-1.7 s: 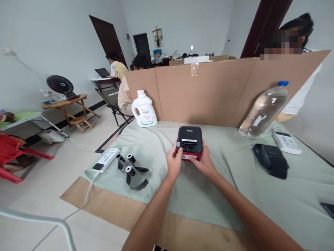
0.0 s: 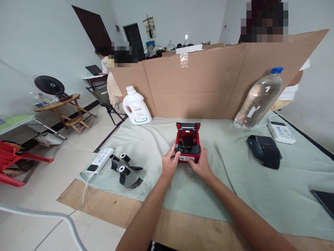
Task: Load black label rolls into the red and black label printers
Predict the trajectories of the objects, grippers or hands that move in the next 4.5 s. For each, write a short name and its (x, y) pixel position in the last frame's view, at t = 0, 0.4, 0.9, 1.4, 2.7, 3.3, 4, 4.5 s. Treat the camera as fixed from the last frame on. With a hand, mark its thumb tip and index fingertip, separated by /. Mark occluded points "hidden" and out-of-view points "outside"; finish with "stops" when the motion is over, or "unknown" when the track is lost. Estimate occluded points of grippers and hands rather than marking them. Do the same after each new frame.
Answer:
black label roll: (125, 158) (125, 158) (125, 158) hidden (164, 144) (182, 138) (186, 140) (186, 145)
black label roll: hidden hidden hidden (139, 137) (136, 144) stops
left hand: (178, 151)/(176, 143) (170, 143)/(173, 138) (185, 145)/(191, 144) (143, 139)/(143, 134) (164, 148)/(164, 134) (183, 152)/(173, 140) (183, 157)/(183, 154) (187, 158)/(186, 156)
right hand: (187, 157)/(199, 141) (187, 157)/(198, 140) (187, 157)/(199, 141) (187, 157)/(198, 141) (182, 146)/(181, 143) (186, 140)/(184, 135) (191, 140)/(184, 135) (190, 142)/(183, 138)

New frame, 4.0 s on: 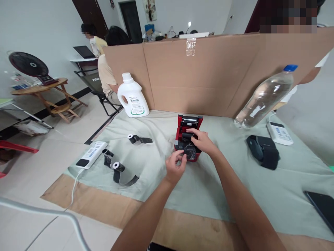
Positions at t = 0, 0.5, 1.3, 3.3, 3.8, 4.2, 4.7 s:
red and black label printer: (188, 138) (188, 138) hidden (188, 141) (188, 142) (179, 137) (134, 123)
black label roll: (187, 137) (187, 143) (189, 152) hidden hidden hidden hidden
left hand: (184, 155)/(184, 152) (188, 156)/(186, 154) (185, 161)/(185, 162) (166, 137)/(165, 134) (179, 137)/(177, 135) (168, 139)/(170, 132) (125, 123)/(128, 123)

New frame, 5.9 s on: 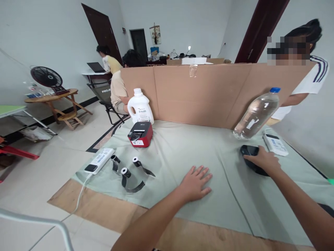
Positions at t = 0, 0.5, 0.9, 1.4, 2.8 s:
black label printer: (253, 158) (190, 151) stops
left hand: (211, 190)/(212, 175) (208, 190)/(211, 179) (185, 158)/(188, 159) (180, 154)/(184, 146) (180, 154)/(183, 147)
right hand: (243, 153)/(257, 147) (183, 150)/(191, 141) (193, 146)/(199, 139) (196, 150)/(197, 145) (196, 150)/(196, 145)

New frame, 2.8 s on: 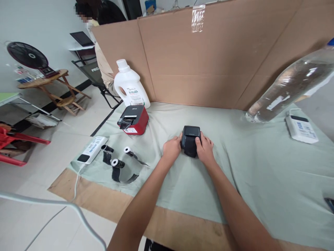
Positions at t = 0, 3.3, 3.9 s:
black label roll: (129, 152) (179, 130) (191, 131)
left hand: (179, 142)/(183, 133) (181, 139)/(180, 135) (183, 147)/(190, 139)
right hand: (198, 138)/(198, 131) (180, 133)/(181, 129) (194, 130)/(191, 126)

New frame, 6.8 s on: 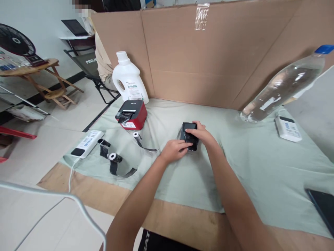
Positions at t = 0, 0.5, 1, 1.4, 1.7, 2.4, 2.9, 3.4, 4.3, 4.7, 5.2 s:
red and black label printer: (132, 114) (132, 114) (132, 114) (132, 114) (132, 114) (154, 108) (191, 132) (190, 136) (189, 136) (190, 135) (190, 131)
black label printer: (189, 136) (190, 133) (263, 141) (258, 137) (264, 142) stops
left hand: (186, 148)/(192, 145) (186, 149)/(194, 144) (188, 150)/(190, 141) (186, 145)/(189, 140) (116, 112)/(117, 109) (140, 109)/(145, 107) (180, 137)/(178, 127) (180, 139)/(178, 129) (172, 137)/(178, 138) (176, 140)/(180, 139) (184, 138)/(186, 129)
right hand: (185, 130)/(192, 123) (184, 134)/(194, 121) (260, 139)/(270, 130) (249, 133)/(266, 121) (174, 128)/(173, 117) (153, 124)/(165, 105) (189, 150)/(204, 132) (189, 150)/(204, 132) (189, 151)/(203, 133) (190, 150)/(204, 132) (205, 137)/(205, 127)

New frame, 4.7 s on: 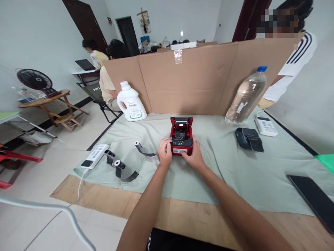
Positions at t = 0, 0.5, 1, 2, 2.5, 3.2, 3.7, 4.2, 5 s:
black label roll: (181, 135) (181, 135) (179, 141) (127, 124) (125, 136) (118, 149) stops
black label roll: (138, 146) (138, 146) (138, 146) (138, 146) (138, 146) (139, 146) (139, 147) (159, 132) (180, 134)
left hand: (168, 142)/(173, 141) (175, 139)/(176, 133) (173, 141)/(175, 143) unknown
right hand: (182, 150)/(192, 134) (191, 137)/(191, 129) (185, 129)/(182, 132) (129, 127)/(126, 123) (126, 138)/(122, 134) (115, 143)/(116, 143) (138, 145)/(138, 143) (160, 131)/(157, 128) (181, 132)/(179, 130)

